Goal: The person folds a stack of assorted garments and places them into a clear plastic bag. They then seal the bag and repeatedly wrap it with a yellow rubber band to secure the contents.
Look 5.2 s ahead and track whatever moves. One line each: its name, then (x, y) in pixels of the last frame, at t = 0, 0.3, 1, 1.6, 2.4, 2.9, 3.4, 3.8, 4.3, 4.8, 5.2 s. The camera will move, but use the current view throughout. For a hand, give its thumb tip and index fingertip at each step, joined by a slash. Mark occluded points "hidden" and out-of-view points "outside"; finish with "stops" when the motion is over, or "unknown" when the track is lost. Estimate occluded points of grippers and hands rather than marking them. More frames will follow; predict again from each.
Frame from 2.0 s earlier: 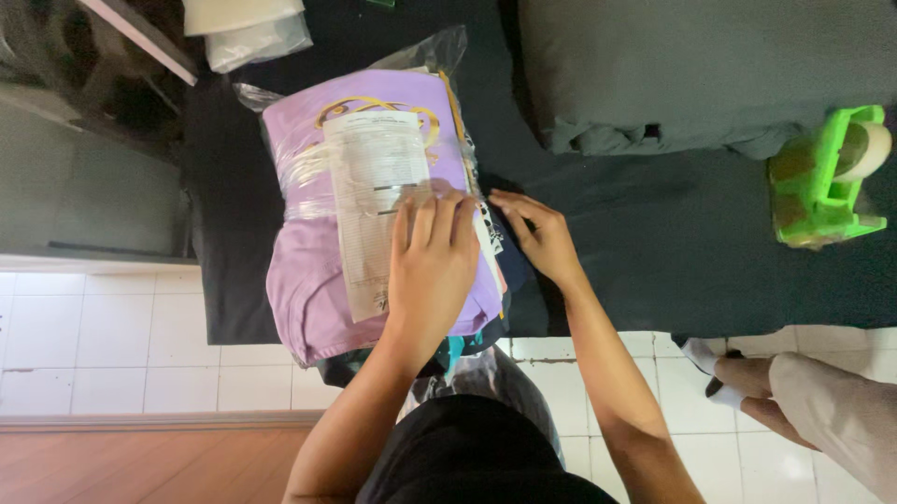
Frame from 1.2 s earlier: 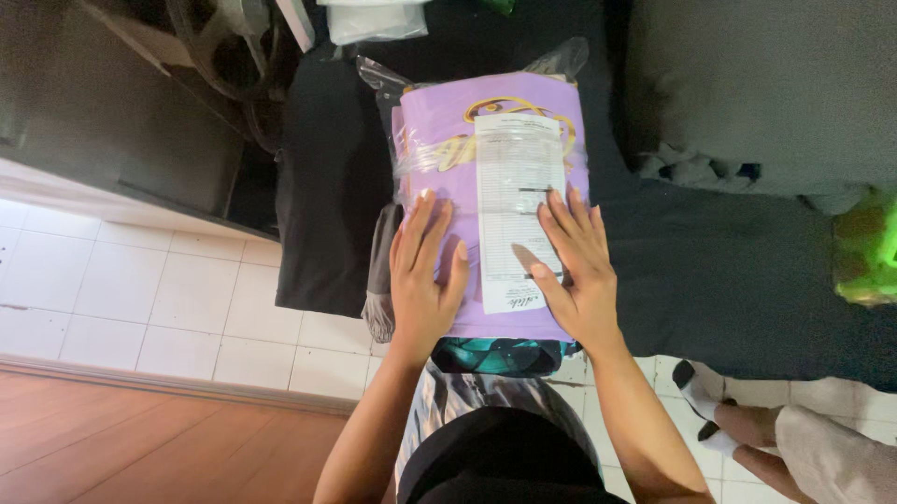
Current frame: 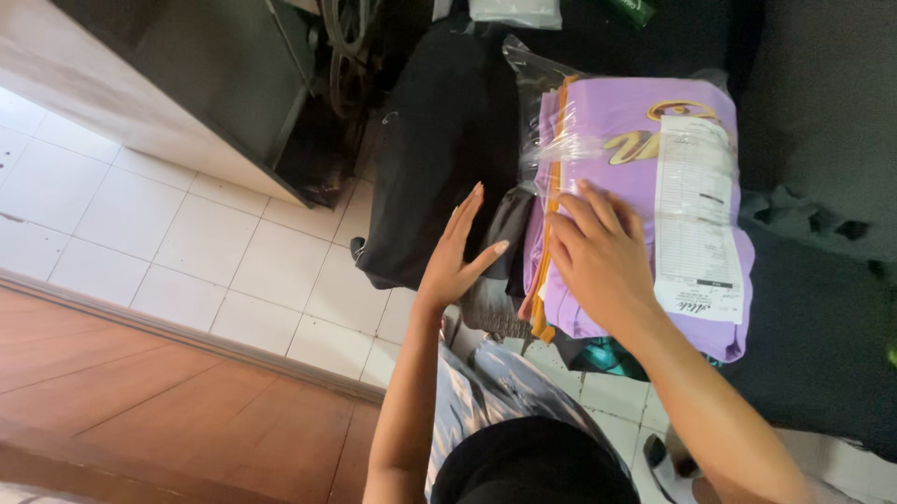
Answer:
stack of folded clothes with lilac shirt on top: (631, 221) (620, 222) (615, 220) (623, 214) (609, 215) (619, 215) (640, 232) (629, 227) (628, 225) stops
clear plastic bag: (624, 126) (607, 128) (598, 135) (608, 129) (602, 130) (602, 138) (627, 146) (635, 137) (639, 135) (643, 135) (620, 137)
white paper receipt: (697, 218) (696, 219) (694, 205) (705, 204) (701, 201) (701, 214) (706, 219) (687, 217) (678, 220) (690, 217) (694, 215)
left hand: (501, 241)/(473, 186) (541, 259)/(517, 211) (545, 254)/(536, 237) (550, 249)/(505, 220) (560, 263)/(523, 241) (548, 253)/(501, 224) (664, 224)/(655, 156) (670, 276)/(661, 205) (629, 263)/(607, 191) (595, 252)/(555, 195) (500, 222)/(500, 189)
right hand: (550, 234)/(551, 214) (547, 220)/(543, 197) (534, 218)/(536, 213) (537, 208)/(536, 197) (530, 216)/(530, 207) (509, 245)/(508, 231) (815, 223)/(812, 158) (784, 249)/(712, 210) (770, 239)/(723, 202) (826, 251)/(819, 220) (528, 249)/(535, 220)

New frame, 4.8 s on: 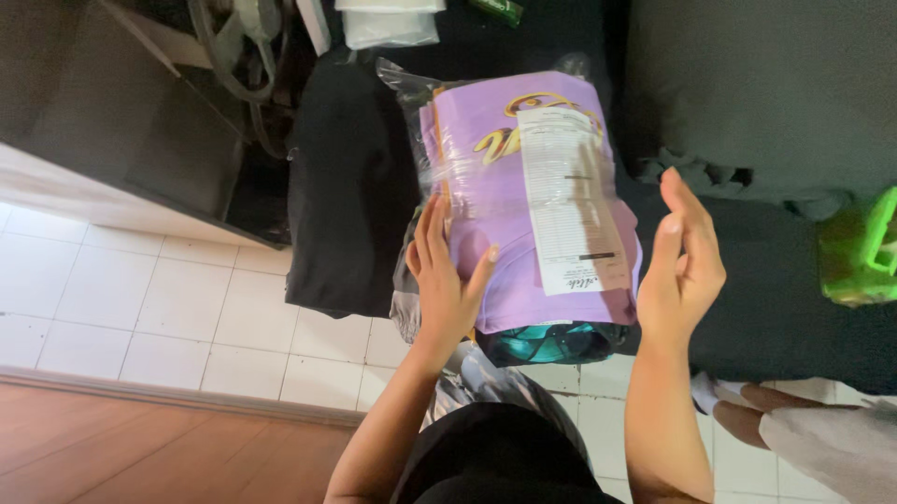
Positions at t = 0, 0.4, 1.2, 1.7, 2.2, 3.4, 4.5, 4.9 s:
stack of folded clothes with lilac shirt on top: (521, 217) (523, 212) (515, 208) (516, 204) (531, 196) (553, 184) (566, 189) (550, 193)
clear plastic bag: (507, 133) (496, 137) (488, 136) (482, 135) (506, 127) (528, 109) (545, 121) (526, 130)
white paper receipt: (569, 202) (578, 198) (589, 192) (589, 190) (612, 179) hidden hidden (643, 185)
left hand: (491, 251)/(443, 204) (414, 237)/(409, 204) (449, 249)/(404, 230) (476, 258)/(439, 223) (515, 261)/(461, 214) (555, 269)/(483, 226) (555, 269)/(478, 237) (517, 276)/(470, 218)
right hand: (673, 214)/(671, 184) (431, 260)/(432, 231) (442, 217)/(443, 210) (447, 217)/(444, 207) (475, 208)/(474, 202) (489, 199)/(489, 189) (519, 241)/(505, 226) (483, 270)/(461, 241)

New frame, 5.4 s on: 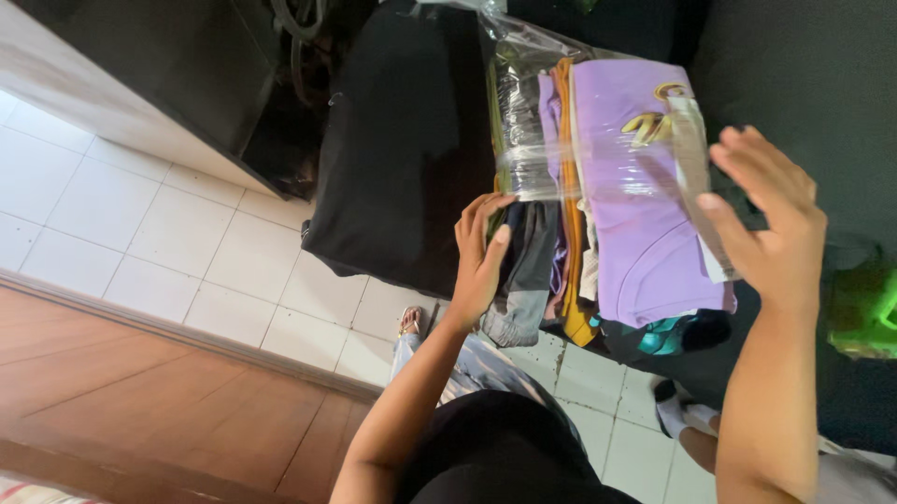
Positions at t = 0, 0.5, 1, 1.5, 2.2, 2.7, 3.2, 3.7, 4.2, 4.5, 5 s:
stack of folded clothes with lilac shirt on top: (610, 203) (568, 215) (557, 213) (554, 208) (550, 209) (542, 217) (549, 210) (556, 205) (560, 200) (531, 208) (533, 207)
clear plastic bag: (591, 119) (566, 132) (566, 124) (563, 119) (554, 124) (541, 134) (552, 149) (561, 129) (550, 127) (531, 125) (532, 132)
white paper receipt: (695, 182) (616, 202) (568, 203) (584, 194) (570, 202) (565, 217) (575, 230) (582, 211) (573, 199) (544, 202) (527, 203)
left hand: (519, 235)/(511, 200) (487, 201)/(478, 174) (535, 247)/(523, 183) (555, 209)/(554, 169) (507, 205)/(493, 178) (480, 143)/(433, 113) (488, 181)/(448, 136) (518, 212)/(512, 183) (568, 226)/(591, 198) (669, 297)/(664, 239) (634, 286)/(637, 250)
right hand: (701, 195)/(722, 158) (629, 232)/(647, 186) (560, 240)/(603, 189) (650, 212)/(656, 181) (651, 179)/(666, 149) (633, 161)/(632, 118) (643, 197)/(641, 167) (647, 218)/(653, 206) (615, 221)/(639, 198) (631, 217)/(627, 205) (607, 223)/(605, 209)

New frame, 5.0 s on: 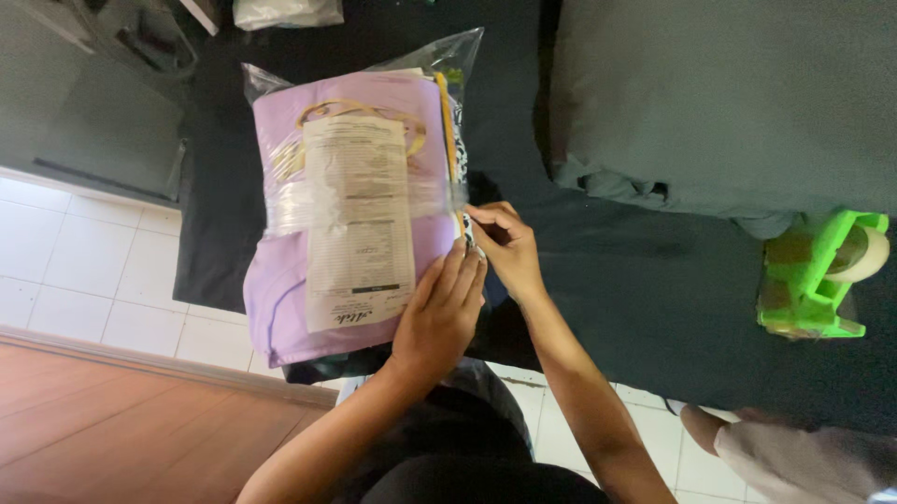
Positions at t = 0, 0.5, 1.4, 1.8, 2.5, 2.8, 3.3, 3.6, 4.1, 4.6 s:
stack of folded clothes with lilac shirt on top: (367, 224) (334, 225) (177, 232) (157, 236) (181, 228) (187, 234) (184, 234) (195, 235) (208, 236) (268, 237)
clear plastic bag: (364, 143) (338, 137) (173, 100) (141, 104) (162, 110) (175, 131) (163, 140) (176, 143) (185, 147) (275, 141)
white paper receipt: (359, 221) (306, 222) (51, 261) (34, 267) (63, 264) (70, 274) (68, 266) (84, 255) (105, 249) (197, 237)
left hand: (479, 296)/(478, 256) (435, 303)/(441, 266) (192, 318)/(110, 250) (170, 308)/(103, 251) (289, 360)/(275, 295) (292, 363)/(269, 294) (295, 361)/(275, 301) (308, 357)/(286, 296) (350, 353)/(343, 309) (400, 354)/(417, 334)
right hand: (472, 224)/(468, 210) (448, 233)/(444, 210) (302, 190)/(301, 174) (275, 193)/(269, 171) (310, 216)/(287, 186) (326, 256)/(312, 236) (308, 244)/(290, 221) (321, 286)/(309, 261) (303, 260)/(288, 240) (399, 253)/(394, 241)

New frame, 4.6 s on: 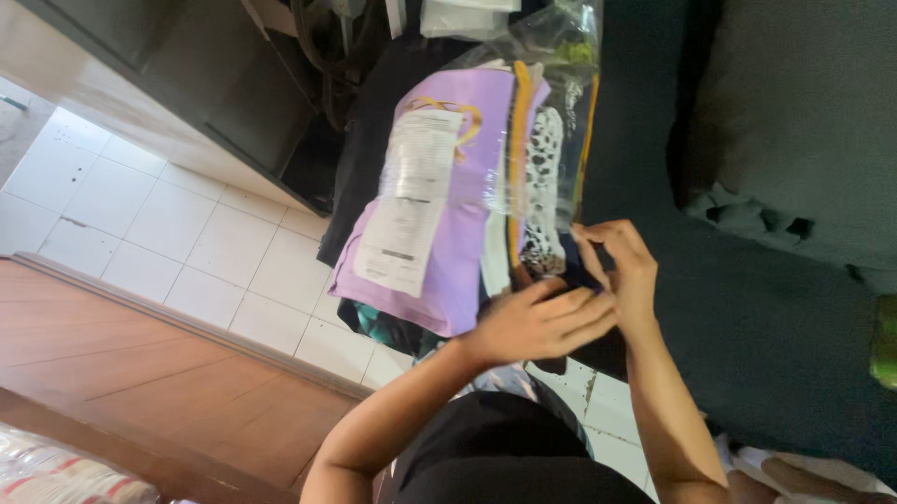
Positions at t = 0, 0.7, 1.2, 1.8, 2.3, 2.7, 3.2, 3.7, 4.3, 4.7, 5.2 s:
stack of folded clothes with lilac shirt on top: (469, 210) (515, 210) (536, 214) (552, 205) (550, 210) (549, 209) (541, 210) (533, 206) (532, 208) (542, 208) (536, 202)
clear plastic bag: (493, 129) (536, 125) (547, 127) (561, 133) (563, 135) (565, 140) (548, 138) (528, 135) (517, 142) (528, 143) (513, 141)
white paper receipt: (409, 200) (512, 191) (541, 192) (572, 196) (576, 195) (577, 197) (581, 188) (585, 179) (591, 197) (598, 196) (604, 189)
left hand: (585, 331)/(612, 313) (576, 287)/(552, 217) (514, 302)/(499, 229) (559, 294)/(600, 258) (572, 315)/(604, 268) (567, 308)/(591, 259) (580, 324)/(572, 280) (525, 289)/(517, 248) (540, 292)/(512, 276) (490, 305)/(424, 234) (500, 300)/(470, 252)
right hand: (581, 243)/(582, 230) (604, 219)/(610, 201) (621, 210)/(625, 194) (651, 250)/(652, 234) (621, 219)/(621, 199) (629, 261)/(624, 230) (535, 214)/(535, 197) (553, 231)/(535, 198) (497, 245)/(487, 222) (485, 224)/(479, 211) (477, 238)/(470, 219)

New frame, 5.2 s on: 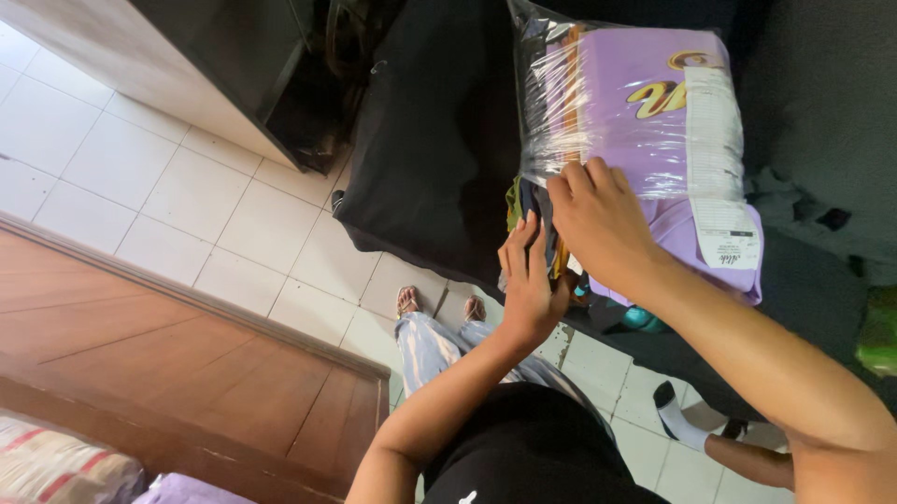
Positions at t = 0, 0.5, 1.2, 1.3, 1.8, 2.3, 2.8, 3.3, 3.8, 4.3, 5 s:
stack of folded clothes with lilac shirt on top: (631, 175) (629, 173) (670, 163) (681, 164) (708, 162) (704, 161) (703, 166) (702, 185) (644, 199) (631, 196) (632, 185)
clear plastic bag: (625, 105) (624, 109) (659, 99) (672, 95) (704, 99) (702, 110) (697, 120) (692, 106) (657, 121) (640, 116) (636, 119)
white paper receipt: (718, 168) (723, 167) (783, 158) (795, 155) (803, 161) (810, 167) (817, 173) (753, 161) (661, 178) (666, 181) (659, 195)
left hand: (562, 276)/(543, 223) (588, 278)/(566, 240) (643, 275)/(562, 212) (658, 278)/(576, 211) (698, 288)/(629, 219) (691, 274)/(599, 234) (634, 257)/(565, 216) (604, 229)/(606, 185) (609, 242)/(601, 186) (579, 146)/(530, 106) (582, 214)/(509, 140)
right hand: (561, 209)/(558, 188) (561, 235)/(552, 213) (608, 214)/(609, 197) (603, 210)/(608, 195) (632, 214)/(626, 194) (616, 225)/(609, 212) (588, 255)/(577, 235) (810, 207)/(850, 160) (689, 243)/(744, 181) (736, 163)/(744, 131) (722, 210)/(719, 165)

